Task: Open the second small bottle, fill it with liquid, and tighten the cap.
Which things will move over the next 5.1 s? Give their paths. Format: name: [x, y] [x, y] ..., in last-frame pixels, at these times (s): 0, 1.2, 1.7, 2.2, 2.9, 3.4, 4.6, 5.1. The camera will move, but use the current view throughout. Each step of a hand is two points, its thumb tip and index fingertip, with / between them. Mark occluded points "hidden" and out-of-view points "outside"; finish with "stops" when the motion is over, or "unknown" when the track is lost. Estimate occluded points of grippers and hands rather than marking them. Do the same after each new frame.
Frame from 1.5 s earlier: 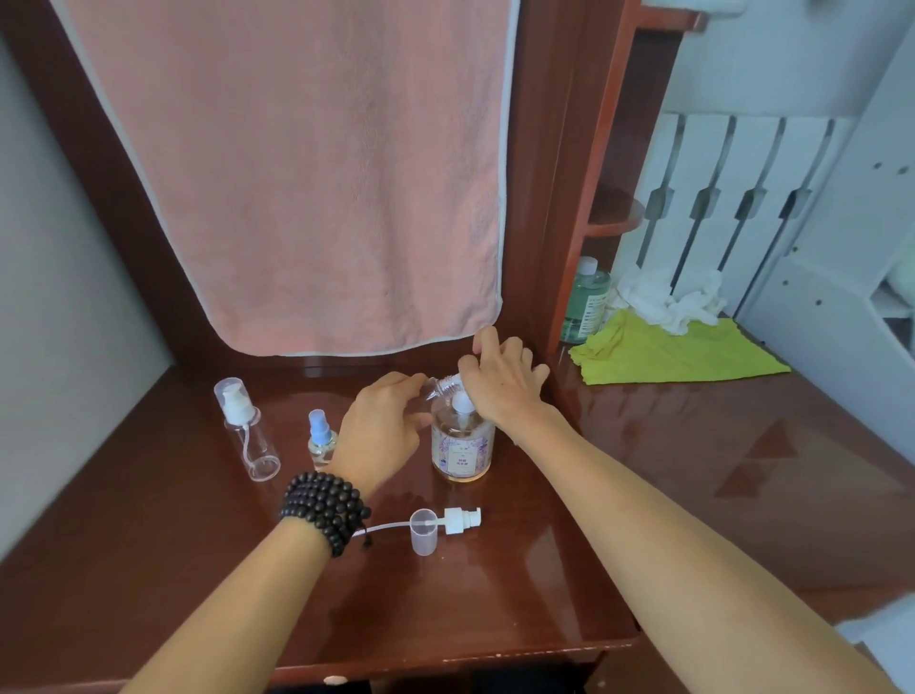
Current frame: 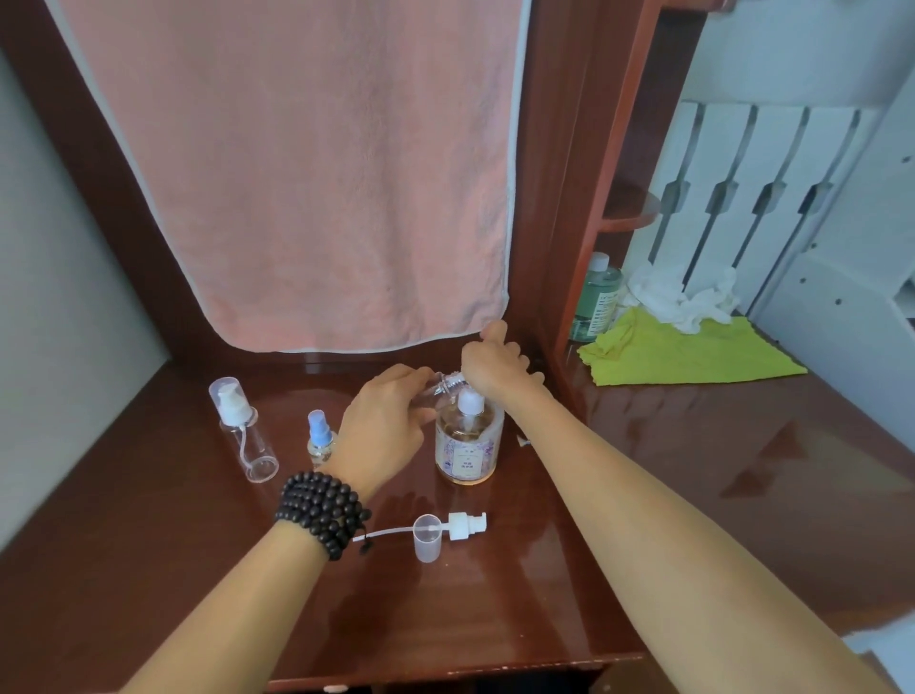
right hand: [484, 356]/[489, 335] [477, 360]/[476, 340] [467, 356]/[476, 347] [470, 349]/[481, 340] [474, 333]/[483, 341] [470, 341]/[482, 347] [464, 336]/[479, 342] [467, 331]/[488, 332]

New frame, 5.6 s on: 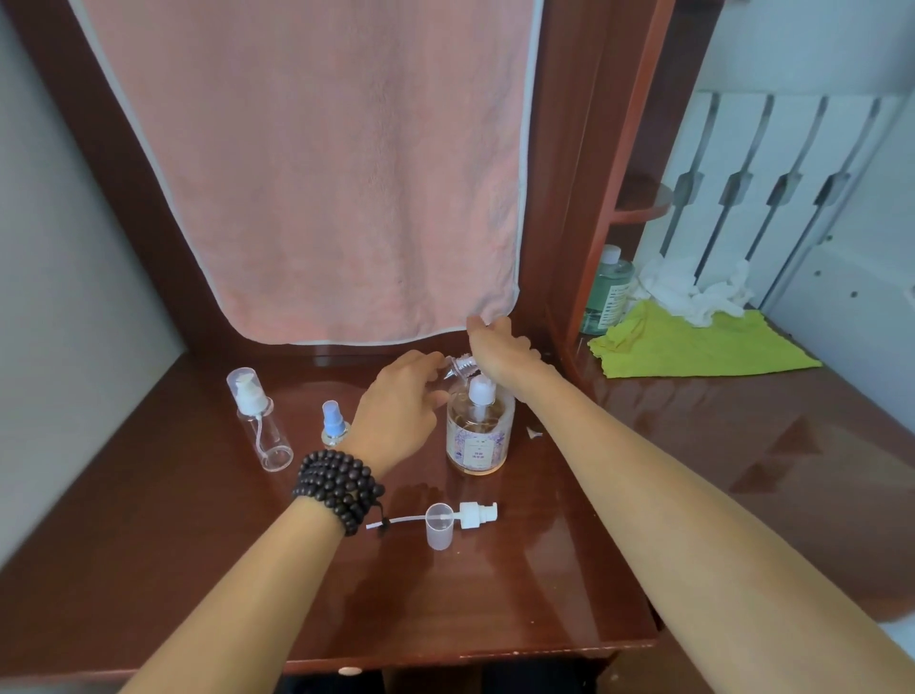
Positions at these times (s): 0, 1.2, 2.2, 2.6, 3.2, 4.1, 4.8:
right hand: [479, 317]/[501, 326] [479, 327]/[492, 339] [479, 333]/[493, 342] [482, 324]/[497, 330] [486, 336]/[496, 334] [485, 330]/[498, 323] [483, 328]/[492, 323]

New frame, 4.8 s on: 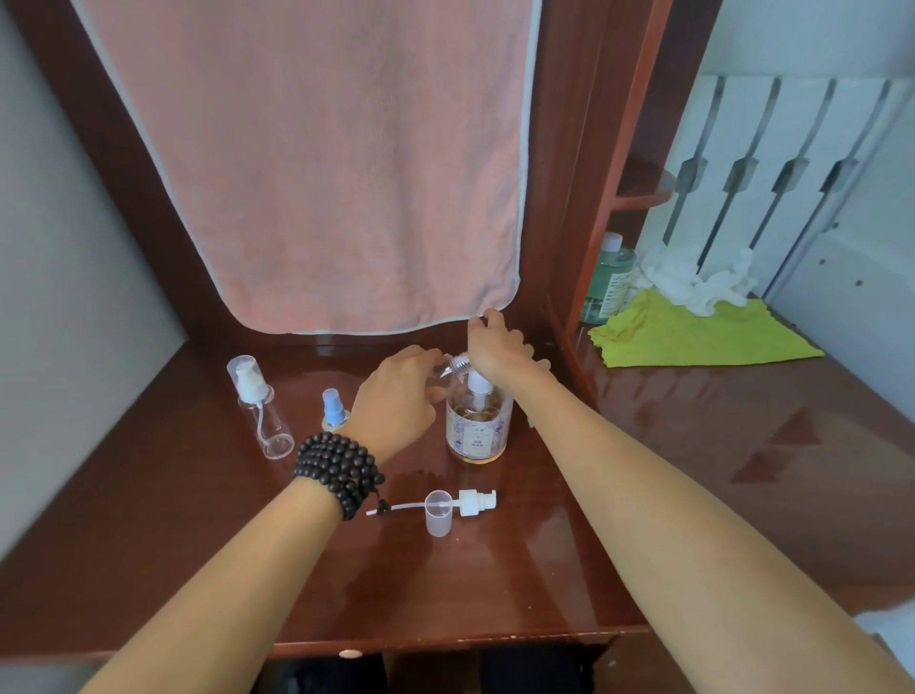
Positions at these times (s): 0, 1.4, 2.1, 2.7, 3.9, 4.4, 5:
left hand: [433, 387]/[442, 361] [438, 394]/[444, 371] [437, 379]/[442, 349] [434, 382]/[443, 351] [431, 393]/[441, 383] [434, 391]/[444, 381] [442, 381]/[442, 364]
right hand: [483, 319]/[493, 314] [478, 322]/[484, 329] [470, 297]/[486, 316] [464, 302]/[479, 326] [476, 321]/[486, 337] [480, 325]/[498, 333] [476, 306]/[500, 313]

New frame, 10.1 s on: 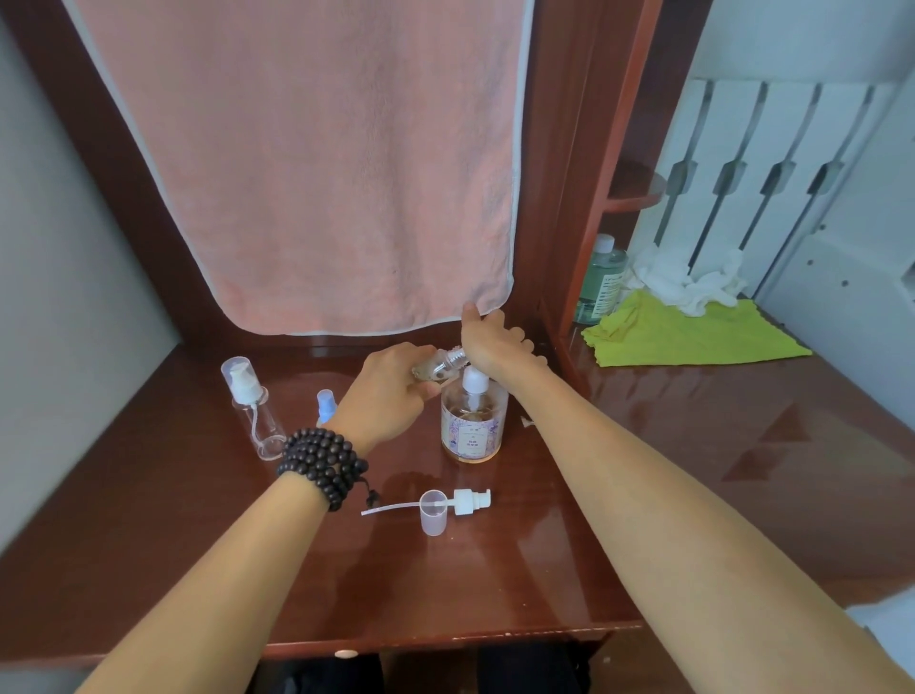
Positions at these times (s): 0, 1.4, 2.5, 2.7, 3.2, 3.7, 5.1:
small clear plastic bottle: [430, 371] [431, 373] [432, 369] [433, 370] [411, 383] [380, 441] [358, 432]
white pump top with dip tube: [462, 502] [462, 502] [462, 502] [462, 502] [462, 502] [462, 502] [472, 358]
left hand: [433, 380]/[431, 362] [431, 384]/[435, 353] [434, 386]/[443, 372] [433, 387]/[437, 379] [420, 378]/[416, 349] [399, 441]/[382, 410] [375, 437]/[355, 409]
right hand: [475, 306]/[497, 317] [478, 314]/[500, 326] [478, 306]/[499, 316] [480, 302]/[490, 312] [486, 290]/[482, 292] [482, 474]/[458, 471] [482, 349]/[477, 352]

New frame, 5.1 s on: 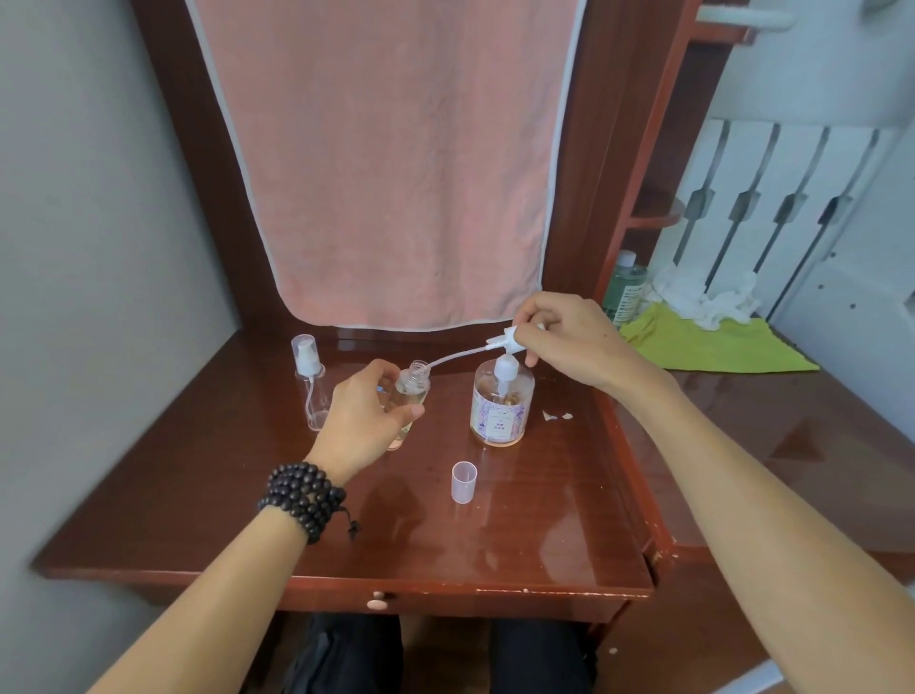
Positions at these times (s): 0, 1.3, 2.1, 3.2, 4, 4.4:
small clear plastic bottle: [405, 402] [436, 397] [435, 396] [435, 396] [418, 396] [407, 413]
white pump top with dip tube: [509, 341] [477, 371] [472, 372] [475, 370] [449, 369] [433, 368]
left hand: [419, 408]/[402, 383] [463, 409]/[457, 375] [462, 409]/[452, 377] [460, 411]/[454, 375] [439, 408]/[432, 378] [430, 410]/[420, 377]
right hand: [518, 333]/[513, 335] [458, 353]/[496, 377] [450, 346]/[500, 376] [468, 368]/[482, 374] [455, 413]/[459, 389] [473, 482]/[462, 475]

